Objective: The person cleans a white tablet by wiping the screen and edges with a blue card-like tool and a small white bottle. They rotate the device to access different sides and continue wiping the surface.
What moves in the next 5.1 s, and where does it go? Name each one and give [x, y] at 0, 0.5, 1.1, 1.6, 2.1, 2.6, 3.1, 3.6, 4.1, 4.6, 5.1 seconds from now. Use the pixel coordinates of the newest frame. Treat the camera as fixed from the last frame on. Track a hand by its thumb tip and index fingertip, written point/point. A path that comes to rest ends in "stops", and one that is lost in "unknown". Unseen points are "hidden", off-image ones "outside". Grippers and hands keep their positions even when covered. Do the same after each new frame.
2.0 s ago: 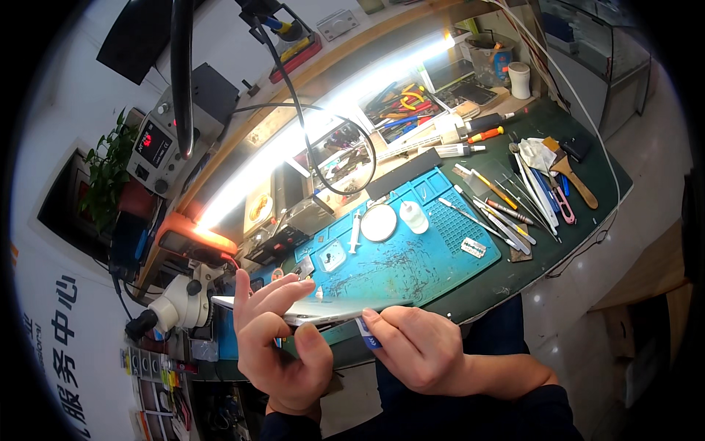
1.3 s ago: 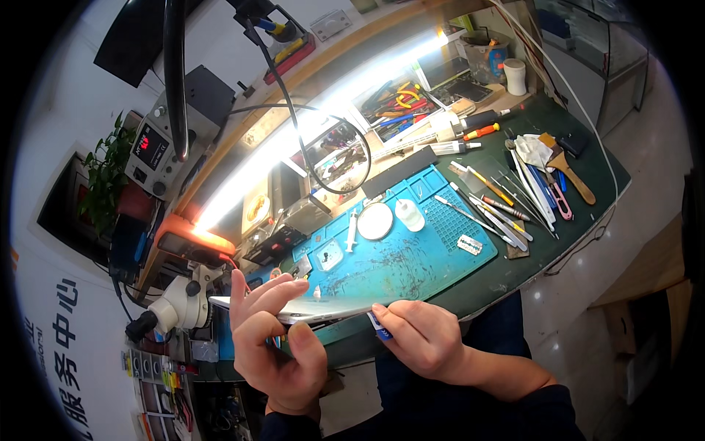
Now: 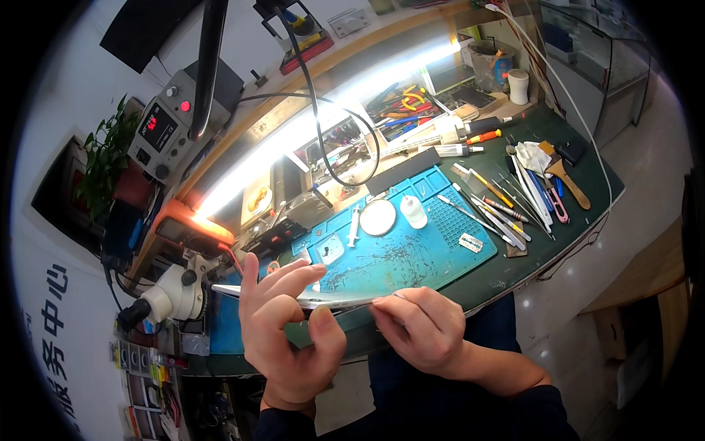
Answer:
white and silver tablet: [314, 299] [310, 302] [317, 299] [322, 302] [330, 296] [332, 294] [330, 294] [329, 292] [324, 292] [321, 289] [316, 292]
blue and white plastic card: hidden hidden hidden [378, 327] [373, 331] [372, 330] [380, 326] [385, 319] [393, 317] hidden hidden
left hand: [329, 302]/[299, 308] [327, 304]/[298, 311] [328, 303]/[298, 309] [321, 310]/[290, 314] [319, 323]/[283, 325] [319, 321]/[283, 323] [316, 319]/[283, 324] [314, 308]/[285, 315] [314, 298]/[285, 306] [321, 291]/[292, 299] [322, 291]/[296, 300]
right hand: [377, 306]/[385, 300] [378, 310]/[384, 305] [401, 290]/[408, 280] [386, 322]/[382, 308] [376, 331]/[375, 309] [377, 326]/[376, 307] [382, 320]/[381, 306] [386, 314]/[386, 302] [390, 312]/[394, 301] [377, 304]/[384, 296] [379, 302]/[384, 297]

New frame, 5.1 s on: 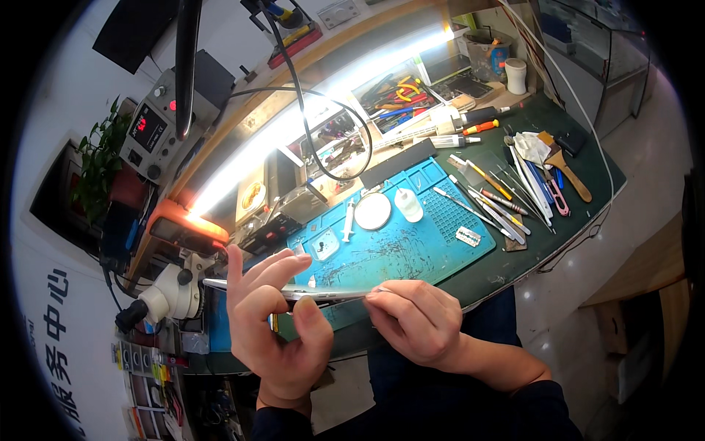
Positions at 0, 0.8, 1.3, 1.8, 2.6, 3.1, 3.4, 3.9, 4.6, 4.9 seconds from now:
white and silver tablet: [303, 292] [299, 294] [299, 296] [302, 294] [325, 289] [324, 287] [329, 289] [309, 299] [313, 289] [317, 286]
blue and white plastic card: hidden [385, 291] [389, 293] [422, 282] [384, 324] [373, 327] [373, 323] [362, 316] [374, 322] [373, 321]
left hand: [309, 291]/[283, 301] [311, 291]/[283, 302] [314, 296]/[284, 305] [312, 295]/[285, 304] [300, 320]/[265, 319] [296, 322]/[263, 320] [300, 315]/[273, 310] [280, 305]/[275, 296] [308, 309]/[272, 314] [304, 306]/[272, 310]
right hand: [372, 299]/[376, 295] [374, 291]/[382, 289] [362, 297]/[380, 294] [405, 287]/[401, 271] [387, 317]/[384, 303] [368, 328]/[373, 306] [364, 320]/[376, 303] [361, 316]/[371, 301] [368, 319]/[373, 303] [369, 320]/[372, 299]

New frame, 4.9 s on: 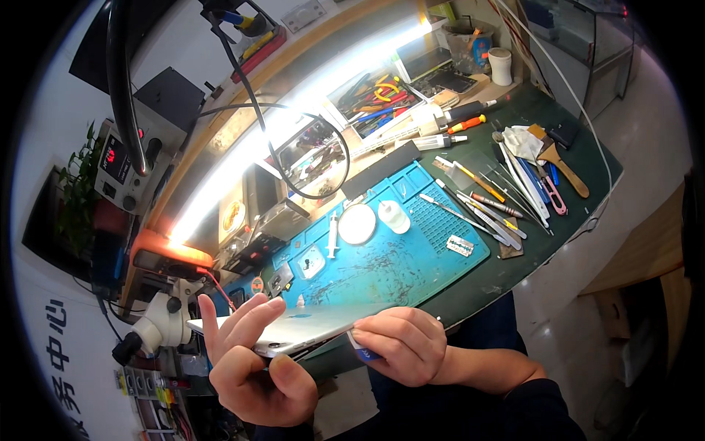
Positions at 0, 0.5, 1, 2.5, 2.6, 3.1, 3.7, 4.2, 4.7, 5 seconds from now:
white and silver tablet: [295, 327] [298, 326] [298, 326] [300, 327] [299, 329] [298, 328] [297, 326] [293, 325] [290, 277] [292, 275]
blue and white plastic card: [362, 348] [364, 349] [362, 353] [366, 351] [367, 351] [367, 350] [362, 350] [369, 336] [362, 293] [367, 284]
small white squeeze bottle: [394, 216] [394, 216] [394, 216] [394, 216] [394, 216] [394, 216] [394, 216] [394, 216] [394, 216] [411, 208]
left hand: [283, 353]/[253, 354] [267, 368]/[256, 359] [266, 372]/[256, 360] [269, 376]/[254, 364] [268, 374]/[254, 362] [268, 372]/[254, 362] [267, 370]/[255, 360] [279, 345]/[249, 346] [312, 216]/[274, 216] [323, 203]/[286, 196]
right hand: [359, 347]/[359, 327] [365, 345]/[360, 327] [359, 344]/[357, 332] [365, 343]/[363, 331] [367, 342]/[363, 330] [365, 341]/[363, 329] [365, 341]/[363, 329] [353, 348]/[365, 314] [392, 232]/[399, 190] [400, 225]/[406, 196]

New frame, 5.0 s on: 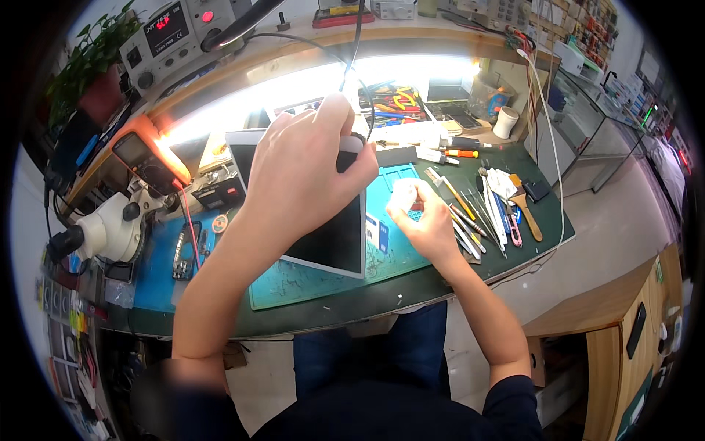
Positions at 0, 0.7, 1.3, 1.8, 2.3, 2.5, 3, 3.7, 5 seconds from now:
white and silver tablet: [308, 204] [292, 274] [299, 260] [297, 261] [299, 261] [295, 262] [301, 244] [302, 212] [303, 205]
blue and white plastic card: [377, 233] [349, 319] [356, 307] [355, 308] [356, 307] [354, 309] [371, 281] [356, 248] [358, 263]
small white squeeze bottle: [404, 196] [381, 289] [379, 295] [383, 293] [383, 294] [401, 274] [396, 207] stops
left hand: [367, 152]/[339, 133] [291, 309]/[229, 302] [307, 301]/[232, 289] [307, 298]/[236, 289] [306, 295]/[237, 285] [304, 298]/[233, 288] [313, 247]/[279, 240] [336, 194]/[320, 183] [310, 211]/[299, 204]
right hand: [389, 207]/[400, 187] [391, 298]/[385, 266] [393, 303]/[381, 281] [395, 305]/[380, 284] [398, 305]/[385, 287] [406, 286]/[406, 248] [401, 217]/[414, 183] [358, 250]/[365, 242] [358, 264]/[364, 253]

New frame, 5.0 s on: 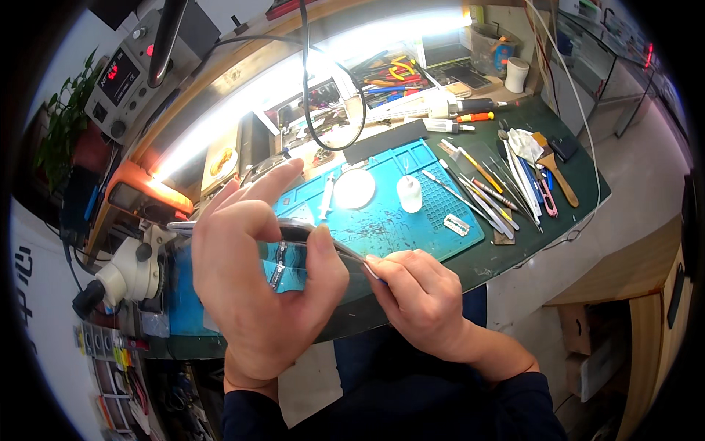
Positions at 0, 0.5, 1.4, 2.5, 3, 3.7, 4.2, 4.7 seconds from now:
white and silver tablet: [281, 234] [285, 237] [281, 242] [283, 254] [290, 264] [302, 263] [307, 265] [306, 267]
blue and white plastic card: [371, 271] [377, 275] [381, 278] [369, 284] [367, 292] [364, 301] [373, 297] [366, 302]
left hand: [294, 235]/[272, 238] [289, 239]/[271, 244] [294, 243]/[270, 246] [302, 259]/[267, 260] [271, 284]/[255, 275] [296, 284]/[240, 296] [289, 288]/[238, 302] [277, 301]/[241, 303]
right hand: [372, 271]/[376, 260] [378, 278]/[380, 263] [383, 280]/[382, 269] [364, 279]/[370, 265] [366, 286]/[368, 274] [368, 294]/[366, 277] [374, 296]/[373, 279] [376, 300]/[370, 279]

